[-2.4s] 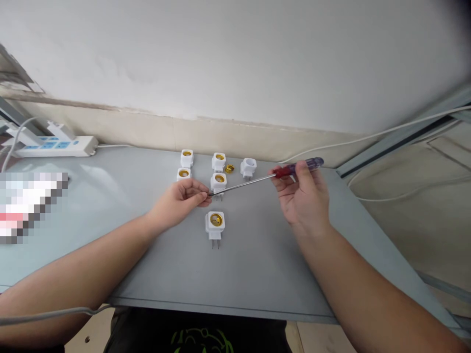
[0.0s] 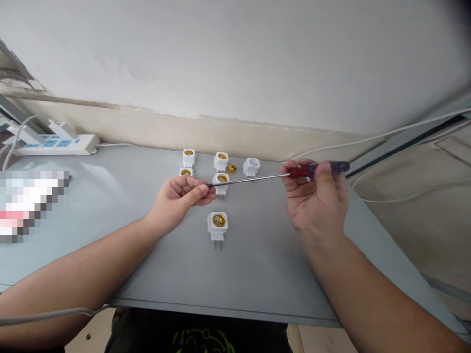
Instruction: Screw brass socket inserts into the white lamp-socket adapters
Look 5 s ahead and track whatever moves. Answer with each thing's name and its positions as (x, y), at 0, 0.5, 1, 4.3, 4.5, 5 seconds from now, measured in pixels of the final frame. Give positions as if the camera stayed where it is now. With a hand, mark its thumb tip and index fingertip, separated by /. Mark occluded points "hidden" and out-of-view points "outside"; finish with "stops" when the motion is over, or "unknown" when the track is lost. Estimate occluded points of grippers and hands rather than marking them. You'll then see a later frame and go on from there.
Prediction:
screwdriver with purple and red handle: (291, 174) (332, 167) (284, 166) hidden (266, 177) (262, 182)
tiny dark screw: (208, 186) (216, 190) (217, 217) hidden (223, 215) hidden
left hand: (208, 185)/(206, 188) (222, 231)/(222, 188) (217, 233)/(228, 213) (218, 234)/(229, 216) stops
right hand: (328, 160)/(321, 163) (380, 147)/(397, 141) (271, 162)/(369, 86) unknown

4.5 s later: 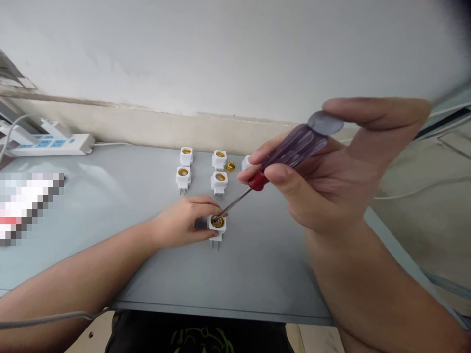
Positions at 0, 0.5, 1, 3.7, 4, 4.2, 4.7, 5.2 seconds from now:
screwdriver with purple and red handle: (263, 176) (258, 182) (255, 184) (224, 173) (226, 177) (225, 187) (230, 192) (253, 185)
left hand: (218, 234)/(228, 218) (216, 232)/(227, 218) (218, 234)/(225, 221) (254, 166)/(246, 134) (247, 156)/(272, 119) (220, 153)/(261, 150) (240, 162)/(264, 150) (294, 214)/(298, 154)
right hand: (254, 176)/(336, 116) (253, 178)/(329, 124) (237, 200)/(303, 137) unknown

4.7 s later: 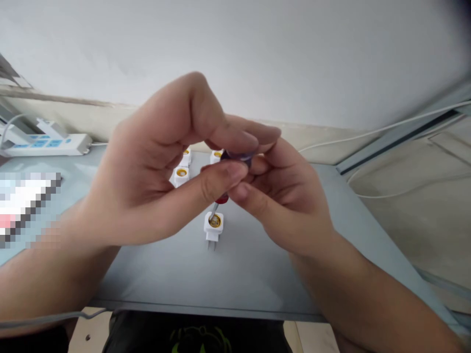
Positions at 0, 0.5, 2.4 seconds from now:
screwdriver with purple and red handle: (224, 191) (248, 185) (191, 309)
left hand: (235, 162)/(255, 150) (285, 211)/(289, 154) (206, 229)/(216, 234)
right hand: (225, 190)/(232, 159) (206, 192)/(215, 189) (185, 305)/(182, 293)

